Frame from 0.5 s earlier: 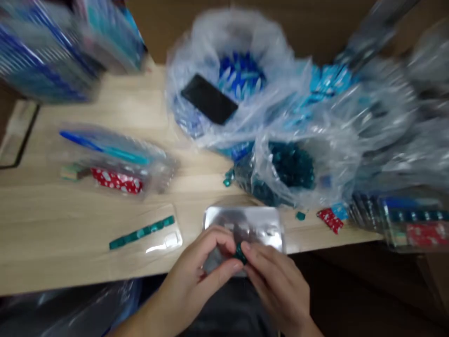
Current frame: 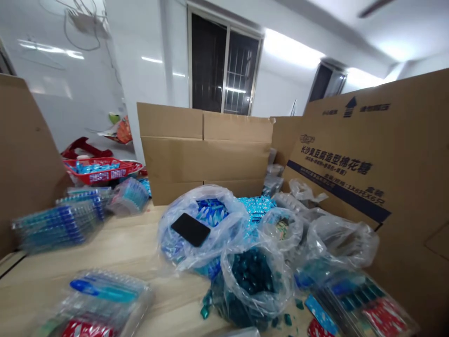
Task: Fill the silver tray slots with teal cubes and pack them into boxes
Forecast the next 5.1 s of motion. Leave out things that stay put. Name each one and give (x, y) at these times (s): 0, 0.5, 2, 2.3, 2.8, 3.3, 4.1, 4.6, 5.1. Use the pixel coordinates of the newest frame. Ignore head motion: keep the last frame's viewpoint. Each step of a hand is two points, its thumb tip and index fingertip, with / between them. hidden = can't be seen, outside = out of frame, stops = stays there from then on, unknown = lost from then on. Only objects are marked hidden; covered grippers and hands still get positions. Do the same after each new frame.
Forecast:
teal cube: hidden hidden hidden hidden hidden hidden (234, 333) outside outside
teal cube: hidden hidden hidden hidden hidden outside (251, 335) outside outside
left hand: (238, 294)/(235, 292) outside outside outside (186, 333)/(197, 323) (245, 275)/(253, 275) outside/(236, 321) (207, 296)/(215, 288) (246, 280)/(248, 279)

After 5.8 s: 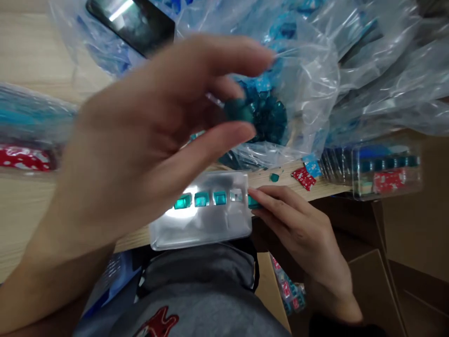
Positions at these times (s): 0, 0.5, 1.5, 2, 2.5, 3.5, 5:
clear plastic slotted tray: (201, 212) (201, 212) (201, 212) (199, 211) (200, 207) (71, 228) (81, 225)
teal cube: (160, 204) (160, 204) (160, 204) (160, 204) (160, 204) (3, 250) hidden
teal cube: (182, 200) (182, 200) (182, 200) (182, 200) (182, 200) (27, 235) hidden
teal cube: (202, 198) (202, 198) (202, 198) (202, 198) (202, 198) (44, 223) hidden
teal cube: (220, 198) (220, 198) (220, 198) (220, 198) (220, 198) (76, 208) hidden
teal cube: (253, 200) (229, 196) (229, 196) (229, 196) (229, 196) (89, 197) hidden
handful of teal cubes: (239, 110) (256, 167) (275, 228) (273, 228) (270, 230) hidden (232, 116)
right hand: (256, 209)/(240, 191) (240, 214)/(229, 194) (269, 227)/(274, 221) (266, 229)/(272, 222) (264, 231)/(269, 227) unknown

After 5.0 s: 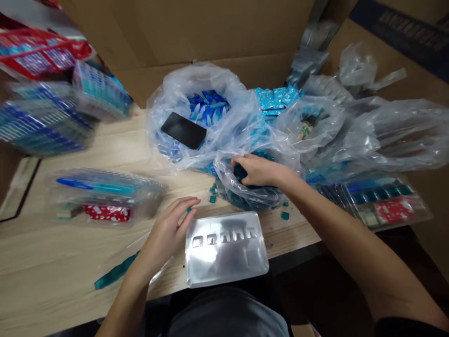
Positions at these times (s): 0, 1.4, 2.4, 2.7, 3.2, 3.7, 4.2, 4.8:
handful of teal cubes: (240, 171) (232, 259) (236, 250) (229, 248) (231, 263) (239, 266) (249, 253) (242, 261)
teal cube: hidden (211, 262) (195, 239) stops
teal cube: hidden hidden hidden (219, 251) (221, 251) (217, 262) (210, 239) hidden
left hand: (195, 211)/(201, 205) (209, 263)/(219, 256) (188, 242)/(193, 236) (209, 258)/(216, 244) (212, 255)/(218, 258) (212, 262)/(217, 258) (204, 239)/(209, 236) (227, 249)/(234, 242)
right hand: (240, 181)/(228, 168) (215, 265)/(210, 253) (226, 254)/(220, 242) (218, 256)/(214, 231) (218, 271)/(208, 234) (224, 272)/(212, 247) (238, 260)/(229, 230) (228, 275)/(237, 212)

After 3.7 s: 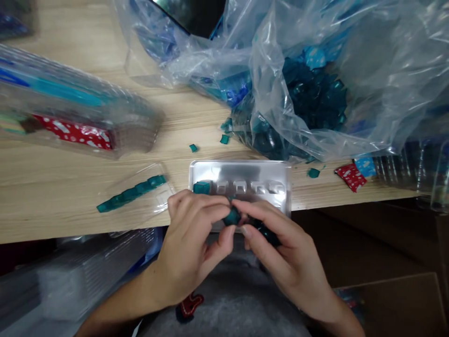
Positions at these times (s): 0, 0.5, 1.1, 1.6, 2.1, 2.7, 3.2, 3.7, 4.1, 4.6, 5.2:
handful of teal cubes: (267, 232) (283, 218) (273, 228) (299, 218) (289, 226) (274, 254) (277, 254) (292, 219) (311, 214) (299, 214) (311, 213)
teal cube: (232, 215) (223, 188) hidden hidden hidden (222, 188) stops
teal cube: hidden hidden hidden (269, 199) (256, 207) (240, 250) (242, 266) (245, 189) (246, 192) hidden hidden
teal cube: hidden hidden hidden hidden hidden hidden hidden hidden hidden (276, 212) (275, 199)
left hand: (227, 216)/(234, 215) (217, 188)/(224, 185) (250, 207)/(262, 200) (243, 209)/(266, 205) (236, 210)/(255, 210) (217, 244)/(230, 260) (234, 268)/(247, 261) (238, 191)/(248, 186) (243, 191)/(255, 184) (269, 216)/(276, 204) (255, 200)/(274, 195)
right hand: (242, 232)/(229, 202) (261, 220)/(257, 183) (247, 235)/(277, 160) (268, 210)/(268, 202) (255, 221)/(258, 216) (242, 264)/(237, 250) (247, 260)/(249, 265) (265, 208)/(263, 195) (291, 221)/(299, 180) (284, 214)/(283, 172) (288, 213)/(286, 179)

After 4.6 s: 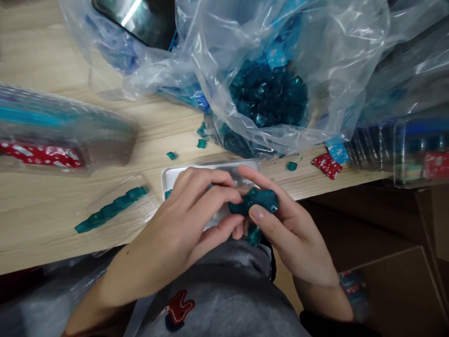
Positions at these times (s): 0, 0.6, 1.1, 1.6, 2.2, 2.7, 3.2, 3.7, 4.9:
handful of teal cubes: (258, 206) (269, 204) (306, 202) (307, 202) (270, 211) (298, 205) hidden hidden hidden
teal cube: (239, 207) (239, 195) (246, 192) (236, 189) hidden hidden (235, 189) stops
teal cube: hidden hidden hidden hidden (256, 206) (244, 179) (242, 182) (252, 186) (249, 187)
left hand: (237, 211)/(243, 199) (223, 198)/(238, 190) (233, 199)/(248, 190) (235, 193)/(242, 188) (261, 214)/(274, 199) (247, 188)/(261, 177) (242, 192)/(254, 172) (246, 200)/(262, 197) (221, 228)/(220, 229)
right hand: (247, 208)/(240, 168) (251, 206)/(243, 174) (295, 195)/(294, 169) (291, 198)/(292, 169) (252, 215)/(251, 167) (273, 197)/(268, 181) (260, 188)/(248, 182) (267, 191)/(254, 184) (246, 191)/(241, 180)

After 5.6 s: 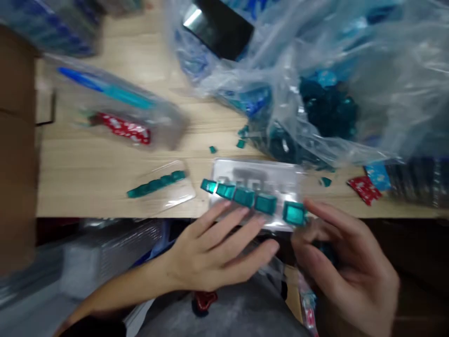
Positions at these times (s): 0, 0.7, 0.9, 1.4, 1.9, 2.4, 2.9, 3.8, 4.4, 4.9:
clear plastic slotted tray: (249, 215) (134, 185) (138, 182) stops
handful of teal cubes: (324, 253) (224, 199) (222, 198) hidden hidden hidden hidden hidden hidden hidden
teal cube: (209, 186) (111, 189) stops
teal cube: (225, 191) (123, 181) (127, 181) stops
teal cube: (243, 198) (136, 173) (139, 174) (139, 174) (139, 174) (139, 174) (139, 174) (139, 174) (139, 174) hidden
teal cube: (265, 204) (143, 166) (147, 165) (147, 165) (147, 165) (147, 165) (147, 165) (147, 165) hidden hidden
teal cube: (294, 213) (154, 159) (157, 158) (157, 158) (157, 158) (157, 158) (157, 158) (157, 158) hidden hidden
teal cube: hidden hidden hidden (231, 193) (214, 191) (213, 218) (220, 178) stops
teal cube: hidden hidden hidden (202, 193) (193, 190) (197, 214) (201, 208) (213, 194) hidden hidden
left hand: (247, 248)/(263, 247) (169, 198)/(169, 178) (202, 208)/(209, 197) (202, 195)/(205, 190) (212, 198)/(208, 188) (219, 226)/(212, 206) (221, 183)/(215, 180) (206, 197)/(206, 171) (206, 128)/(209, 120) (195, 142)/(201, 137)
right hand: (295, 237)/(301, 195) (227, 215)/(209, 175) (216, 214)/(210, 165) (232, 205)/(228, 180) (219, 195)/(206, 182) (218, 216)/(215, 213) (227, 175)/(221, 174) (212, 213)/(200, 179) (292, 136)/(289, 111) (311, 105)/(306, 99)

